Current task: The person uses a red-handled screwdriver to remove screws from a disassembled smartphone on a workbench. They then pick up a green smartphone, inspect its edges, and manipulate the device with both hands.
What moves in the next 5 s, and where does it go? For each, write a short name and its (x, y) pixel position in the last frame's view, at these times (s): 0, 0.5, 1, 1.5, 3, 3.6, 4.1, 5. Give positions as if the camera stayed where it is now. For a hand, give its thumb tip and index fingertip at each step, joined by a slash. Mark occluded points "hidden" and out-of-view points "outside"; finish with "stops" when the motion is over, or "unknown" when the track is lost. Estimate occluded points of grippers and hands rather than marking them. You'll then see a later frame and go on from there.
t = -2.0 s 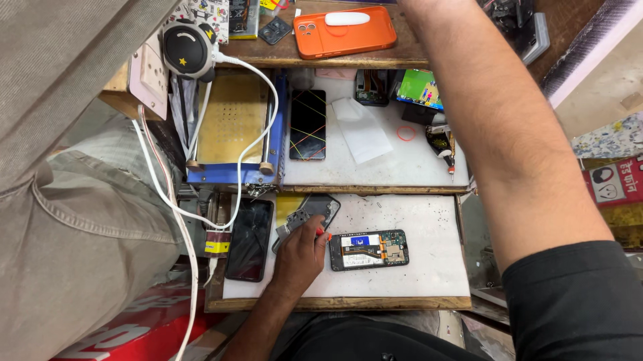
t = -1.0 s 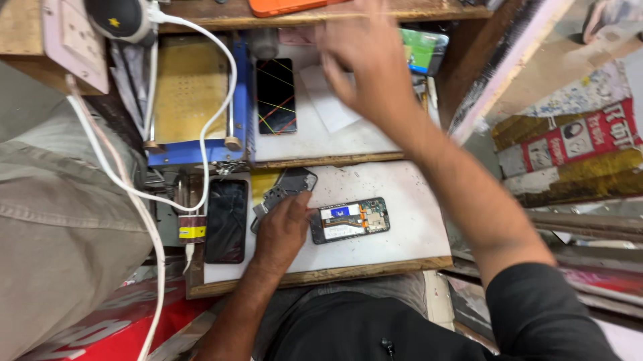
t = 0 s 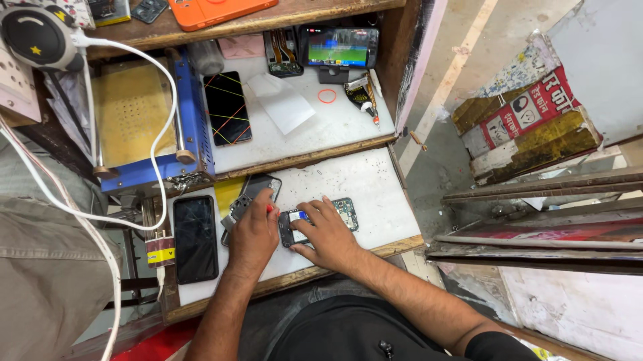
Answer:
red-handled screwdriver: (269, 209) (258, 210) (259, 214) (255, 215) (276, 216) (273, 215) (273, 215) (260, 213)
left hand: (277, 211)/(267, 190) (269, 213)/(253, 194) (270, 215)/(254, 196) (266, 215)/(249, 198) (278, 212)/(274, 202) (274, 213)/(269, 202) (277, 213)/(271, 198) (270, 214)/(257, 202)
right hand: (295, 249)/(294, 224) (297, 252)/(298, 227) (295, 253)/(298, 227) (294, 253)/(297, 228) (290, 226)/(288, 213) (290, 226)/(287, 213) (291, 226)/(287, 212) (280, 221)/(281, 214)

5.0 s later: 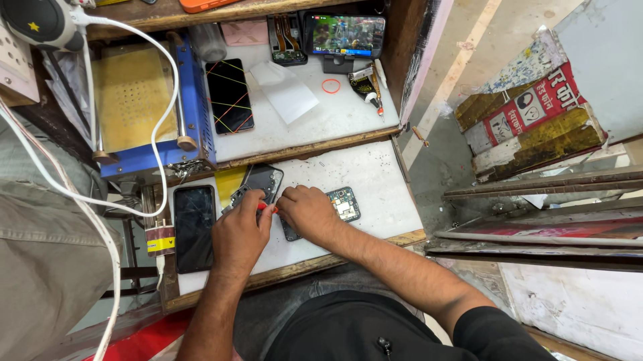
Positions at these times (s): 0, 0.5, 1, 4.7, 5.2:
red-handled screwdriver: (262, 206) (228, 223) (244, 221) (260, 227) (271, 226)
left hand: (272, 207)/(260, 195) (239, 221)/(219, 208) (255, 222)/(231, 202) (272, 228)/(259, 208) (283, 229)/(290, 213)
right hand: (282, 215)/(283, 207) (263, 216)/(266, 205) (305, 236)/(297, 233) unknown

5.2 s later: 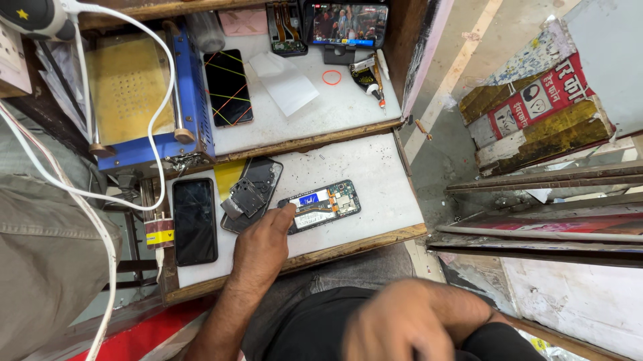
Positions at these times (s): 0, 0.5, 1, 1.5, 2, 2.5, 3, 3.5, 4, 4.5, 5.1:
red-handled screwdriver: (270, 220) (281, 219) hidden hidden hidden (253, 213) (222, 222) (261, 227) (268, 228) (246, 232) (250, 232)
left hand: (283, 223)/(289, 207) (284, 220)/(280, 208) (285, 219)/(284, 208) (284, 219)/(284, 207) (283, 218)/(282, 205) (268, 209)/(250, 200) (232, 218)/(212, 205) (269, 234)/(258, 230) (273, 234)/(265, 220) (256, 231)/(249, 219) (261, 233)/(251, 216)
right hand: outside (295, 226)/(294, 216) (293, 228)/(295, 218) (292, 228)/(293, 215) (289, 228)/(292, 215) (290, 228)/(289, 217) (292, 220)/(290, 215) (292, 227)/(291, 219) (289, 227)/(291, 219) (291, 228)/(289, 218) (270, 220)/(270, 210)

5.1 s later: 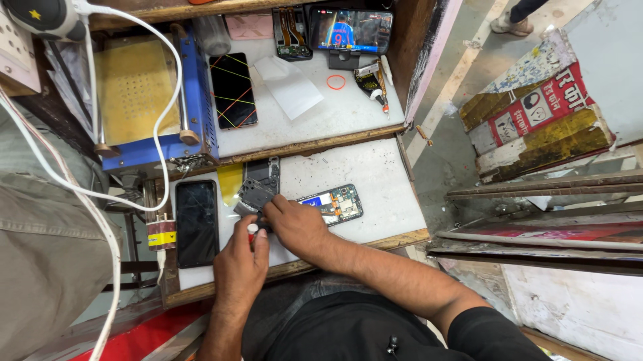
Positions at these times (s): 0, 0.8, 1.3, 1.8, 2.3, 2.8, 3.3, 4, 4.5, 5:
red-handled screwdriver: (252, 235) (276, 221) (275, 219) (275, 220) (288, 219) hidden hidden hidden (292, 216) (290, 211)
left hand: (263, 235)/(253, 218) (289, 220)/(274, 202) (286, 218)/(273, 202) (287, 219)/(273, 205) (294, 220)/(286, 206) (294, 221)/(290, 204) (296, 222)/(292, 207) (295, 224)/(297, 215) (294, 215)/(288, 205) (295, 214)/(288, 204)
right hand: (273, 223)/(273, 213) (318, 228)/(309, 217) (317, 228)/(309, 218) (317, 228)/(309, 218) (317, 227)/(310, 219) (319, 227)/(311, 219) (315, 231)/(306, 213) (308, 239)/(302, 208) (309, 239)/(302, 209) (305, 227)/(302, 217)

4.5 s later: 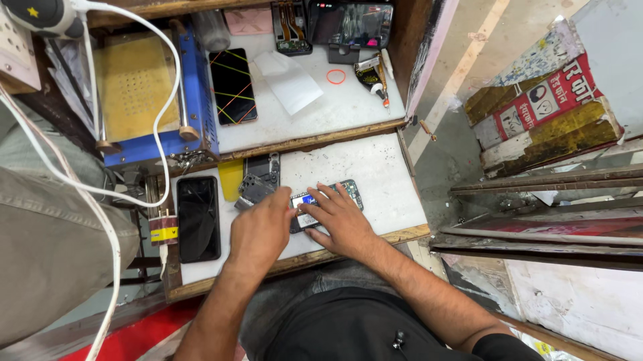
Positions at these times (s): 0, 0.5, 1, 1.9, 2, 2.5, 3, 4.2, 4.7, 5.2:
red-handled screwdriver: (292, 212) (291, 206) (288, 207) (247, 226) (246, 226) (251, 224) (272, 216) hidden (286, 208) (291, 207)
opened smartphone with exposed battery: (323, 207) (323, 207) (324, 206) (323, 206) (323, 206) (322, 207) (328, 194) stops
left hand: (295, 210)/(289, 200) (296, 209)/(289, 199) (296, 210)/(284, 200) (261, 220)/(242, 209) (260, 222)/(240, 210) (262, 224)/(240, 205) (286, 218)/(263, 196) (294, 220)/(304, 206) (297, 210)/(290, 194) (297, 212)/(294, 193)
right hand: (310, 234)/(303, 204) (306, 222)/(304, 212) (299, 222)/(302, 212) (291, 216)/(293, 207) (286, 215)/(287, 206) (311, 235)/(296, 203) (312, 221)/(301, 194) (307, 220)/(299, 179) (303, 220)/(300, 179) (303, 222)/(296, 189)

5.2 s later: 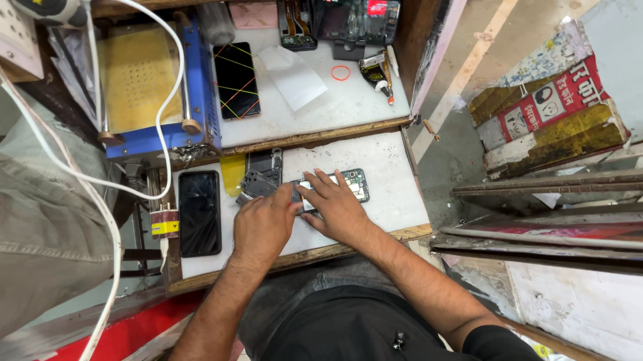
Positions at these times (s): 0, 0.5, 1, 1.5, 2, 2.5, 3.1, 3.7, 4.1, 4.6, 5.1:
red-handled screwdriver: (292, 204) (289, 203) (285, 205) (289, 203) (292, 201) hidden hidden (287, 205) (270, 205) (249, 205) (229, 208)
left hand: (298, 208)/(296, 190) (294, 208)/(290, 192) (292, 210)/(287, 190) (295, 214)/(303, 200) (299, 208)/(291, 192) (300, 212)/(302, 196) (297, 207)/(293, 193) (296, 208)/(290, 199) (297, 211)/(295, 193) (260, 206)/(243, 189) (240, 206)/(220, 193)
right hand: (304, 218)/(298, 186) (305, 219)/(297, 193) (305, 220)/(298, 194) (305, 220)/(300, 194) (304, 217)/(299, 191) (305, 217)/(300, 193) (306, 220)/(302, 203) (302, 217)/(301, 207) (305, 218)/(302, 208) (298, 215)/(296, 207) (282, 211)/(276, 199)

